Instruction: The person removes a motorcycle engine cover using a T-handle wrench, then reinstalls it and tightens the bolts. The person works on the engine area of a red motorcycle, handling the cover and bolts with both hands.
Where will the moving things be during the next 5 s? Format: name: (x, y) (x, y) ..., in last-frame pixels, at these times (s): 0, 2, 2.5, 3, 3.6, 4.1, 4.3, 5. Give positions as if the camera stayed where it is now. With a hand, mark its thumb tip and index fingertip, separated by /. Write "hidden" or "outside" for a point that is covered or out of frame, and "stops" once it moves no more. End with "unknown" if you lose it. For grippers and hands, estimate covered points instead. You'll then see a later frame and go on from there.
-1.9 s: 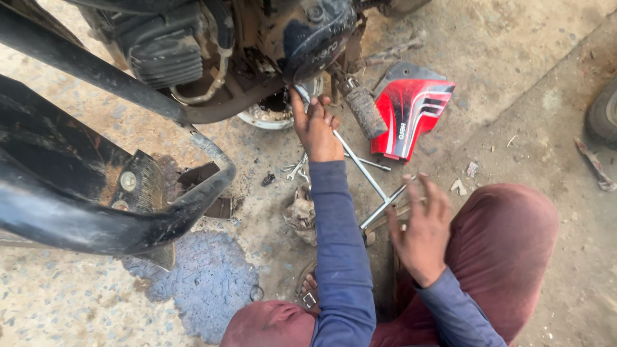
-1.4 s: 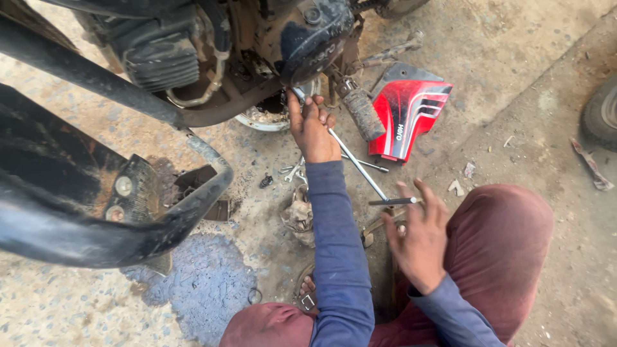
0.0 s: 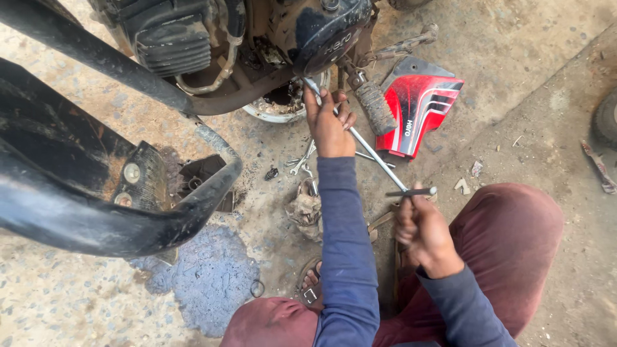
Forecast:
large silver T-handle socket wrench: (365, 146) (364, 146) (362, 151) (368, 145) (368, 149) (364, 146) (366, 145) (357, 160)
left hand: (323, 91)/(311, 75) (321, 88)/(302, 72) (322, 86)/(298, 71) (328, 83)/(306, 71) (327, 83)/(306, 71) (325, 83)/(303, 71) (324, 85)/(302, 72) (316, 89)/(299, 83)
right hand: (406, 193)/(401, 194) (436, 193)/(436, 218) (395, 202)/(408, 184) (381, 206)/(406, 177) (384, 199)/(418, 179) (412, 194)/(405, 195) (415, 181)/(389, 193) (397, 186)/(367, 205)

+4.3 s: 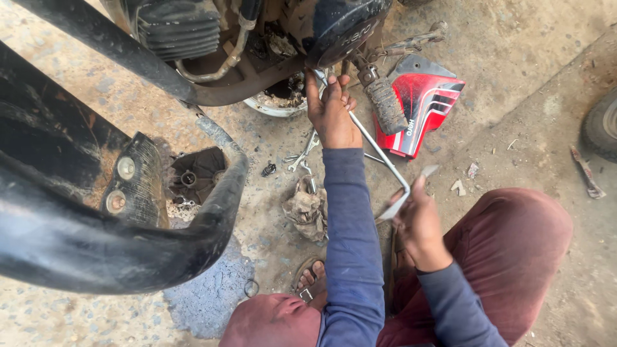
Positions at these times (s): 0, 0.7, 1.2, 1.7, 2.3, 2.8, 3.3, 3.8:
large silver T-handle socket wrench: (372, 143) (362, 158) (351, 148) (348, 144) (343, 151) (343, 146) (329, 148) (341, 133)
left hand: (332, 78)/(308, 63) (323, 82)/(304, 75) (308, 87)/(297, 81) (321, 172)/(316, 141) (358, 188)/(338, 166) (415, 159)/(388, 139) (298, 182)/(293, 178) (309, 175)/(309, 172)
right hand: (421, 181)/(392, 193) (401, 186)/(370, 205) (379, 181)/(385, 163) (362, 182)/(370, 178) (349, 199)/(361, 206) (366, 199)/(345, 195) (344, 181)/(352, 191) (362, 170)/(367, 165)

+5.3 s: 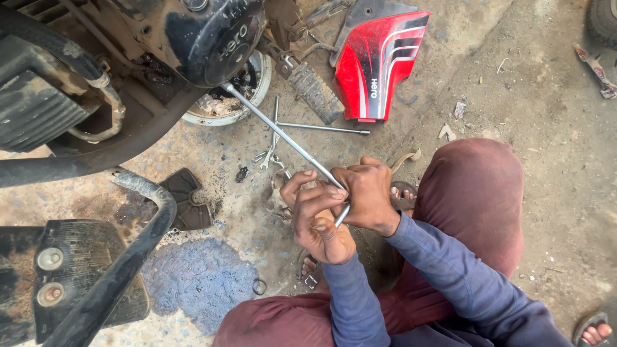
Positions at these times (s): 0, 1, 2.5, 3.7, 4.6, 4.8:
large silver T-handle socket wrench: (294, 147) (368, 91) (337, 63) (349, 56) (405, 117) (409, 127)
left hand: (324, 225)/(341, 196) (293, 70)/(263, 48) (334, 173)/(299, 92) (407, 162)/(406, 87) (257, 155)/(247, 145) (262, 159)/(255, 151)
right hand: (327, 203)/(342, 193) (402, 151)/(424, 155) (394, 134)/(403, 127) (389, 143)/(404, 132) (464, 157)/(483, 173) (495, 167)/(506, 184)

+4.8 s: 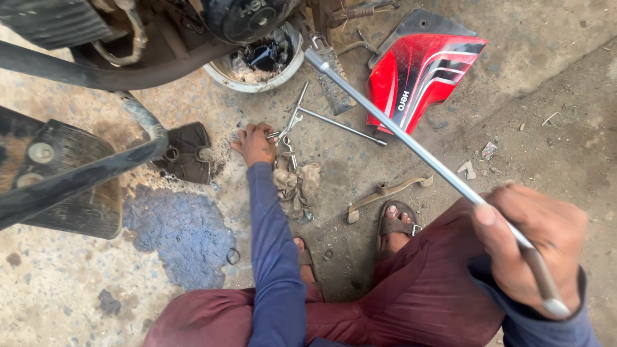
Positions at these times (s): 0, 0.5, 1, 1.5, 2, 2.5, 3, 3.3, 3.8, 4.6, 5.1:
large silver T-handle socket wrench: (410, 142) (433, 140) (431, 145) (425, 140) (425, 146) (416, 144) (411, 144) (406, 146) (408, 154) (404, 161) (403, 165)
long steel bolt: hidden hidden hidden (193, 90) outside outside outside hidden hidden (184, 15) outside
left hand: (276, 140)/(272, 130) (280, 150)/(274, 136) (271, 140)/(263, 133) (183, 89)/(180, 77) outside outside outside outside outside (159, 3)/outside (172, 1)/outside
right hand: (481, 206)/(490, 230) (508, 203)/(505, 228) (494, 199)/(501, 220) (477, 185)/(484, 209) (469, 182)/(476, 199) (462, 180)/(464, 186) (458, 174)/(464, 182) (453, 181)/(462, 190) (450, 186)/(461, 194) (444, 188)/(458, 197) (442, 192)/(458, 202)

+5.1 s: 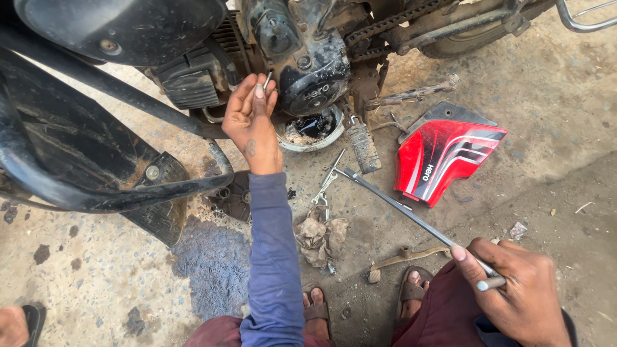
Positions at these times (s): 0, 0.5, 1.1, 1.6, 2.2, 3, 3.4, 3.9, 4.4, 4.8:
large silver T-handle socket wrench: (419, 224) (420, 225) (413, 224) (331, 167) (329, 161) (334, 161) (342, 159) (342, 157) (343, 157) (334, 158)
long steel bolt: (267, 81) (269, 78) (277, 73) (275, 73) (275, 73) (272, 71) (285, 71) (286, 71) (286, 70) (273, 73)
left hand: (260, 89)/(253, 76) (266, 87)/(256, 76) (278, 78)/(269, 83) (293, 118)/(286, 97) (299, 108)/(284, 83) (304, 99)/(280, 76) (306, 99)/(281, 76) (301, 92)/(279, 72) stops
right hand: (454, 251)/(470, 264) (451, 250)/(471, 264) (452, 255)/(461, 262) (351, 212)/(372, 221) (336, 207)/(355, 209) (362, 247)/(390, 221) (363, 236)/(381, 216) (389, 248)/(408, 233) (401, 242)/(377, 270) (372, 231)/(389, 230)

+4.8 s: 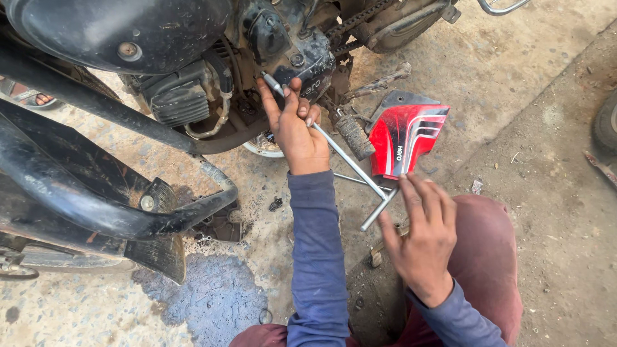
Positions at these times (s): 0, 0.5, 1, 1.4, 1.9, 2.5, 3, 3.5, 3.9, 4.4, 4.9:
right hand: (393, 204)/(404, 199) (389, 238)/(386, 196) (383, 207)/(384, 196) (387, 211)/(389, 190) (388, 210)/(405, 186) (406, 204)/(398, 205) (405, 201)/(389, 214) (377, 215)/(383, 199) (384, 215)/(397, 182) (376, 210)/(370, 194) (388, 212)/(389, 206)

